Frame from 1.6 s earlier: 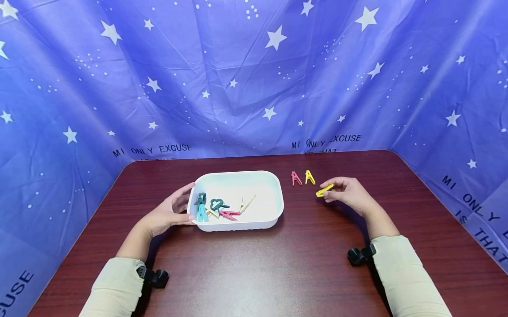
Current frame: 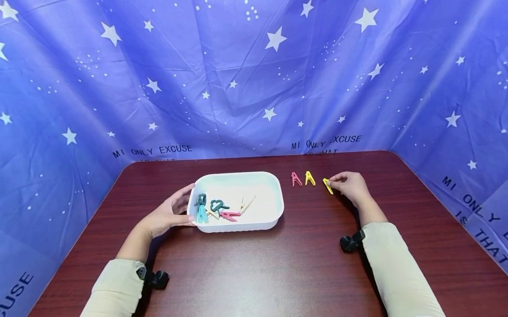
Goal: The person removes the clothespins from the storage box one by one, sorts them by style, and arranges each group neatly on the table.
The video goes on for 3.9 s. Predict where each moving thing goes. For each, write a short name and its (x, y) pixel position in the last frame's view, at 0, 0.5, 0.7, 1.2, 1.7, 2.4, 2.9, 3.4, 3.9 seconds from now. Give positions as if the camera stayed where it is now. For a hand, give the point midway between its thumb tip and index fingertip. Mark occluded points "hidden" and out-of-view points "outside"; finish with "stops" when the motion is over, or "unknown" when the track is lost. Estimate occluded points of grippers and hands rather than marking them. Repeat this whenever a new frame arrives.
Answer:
right hand: (334, 183) (337, 184) (335, 185) (334, 186) (330, 181) (327, 175) (304, 172) (279, 175) (257, 177)

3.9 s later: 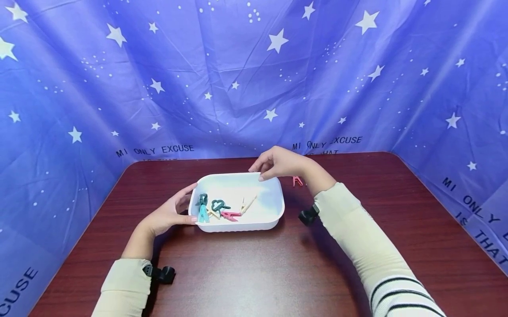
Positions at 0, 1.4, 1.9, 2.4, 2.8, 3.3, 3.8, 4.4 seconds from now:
pink clothespin: (231, 216) (231, 216) (231, 216) (230, 216) (231, 214) (234, 215) (234, 213) (234, 200)
right hand: (258, 177) (228, 193) (235, 206) (239, 213) (241, 214) (241, 211) (241, 208) (241, 194)

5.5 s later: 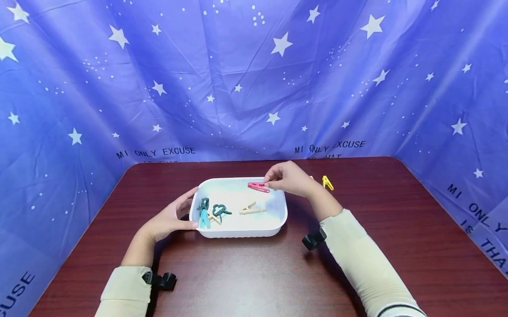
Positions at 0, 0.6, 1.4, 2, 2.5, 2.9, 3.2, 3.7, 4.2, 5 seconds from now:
pink clothespin: (259, 187) (275, 186) (299, 181) (319, 176) (339, 174) (346, 176) (345, 180) (340, 182) stops
right hand: (269, 186) (285, 188) (310, 185) (329, 180) (348, 177) (354, 179) (353, 182) (351, 184) stops

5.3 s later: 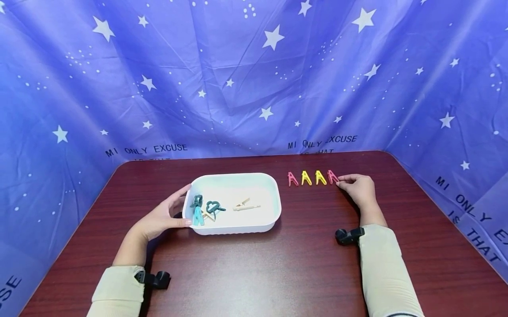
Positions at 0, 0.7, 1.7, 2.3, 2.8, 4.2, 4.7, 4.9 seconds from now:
right hand: (344, 182) (342, 173) (310, 173) (292, 181) (271, 183) (214, 193) (210, 202) (209, 203)

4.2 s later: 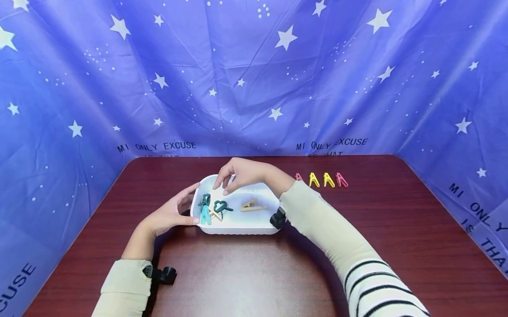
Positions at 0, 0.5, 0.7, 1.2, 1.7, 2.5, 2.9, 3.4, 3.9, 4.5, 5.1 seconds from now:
light blue clothespin: (206, 215) (206, 215) (206, 215) (206, 215) (206, 215) (205, 218) (205, 218) (209, 219) (215, 218) (216, 214) (226, 201)
right hand: (222, 192) (218, 200) (217, 201) (215, 206) (213, 208) (212, 216) (213, 213) (213, 223) (217, 221) (222, 214) (231, 201)

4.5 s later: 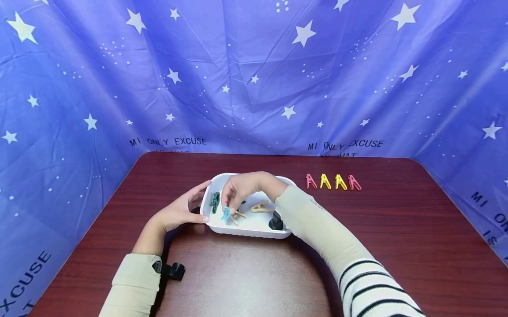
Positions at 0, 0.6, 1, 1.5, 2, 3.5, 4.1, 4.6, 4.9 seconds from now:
light blue clothespin: (226, 213) (237, 200) (250, 194) (262, 190) (276, 190) (328, 194) (350, 188) (367, 182) (377, 181)
right hand: (232, 213) (241, 200) (252, 196) (267, 191) (284, 189) (333, 189) (353, 182) (374, 183) (384, 181)

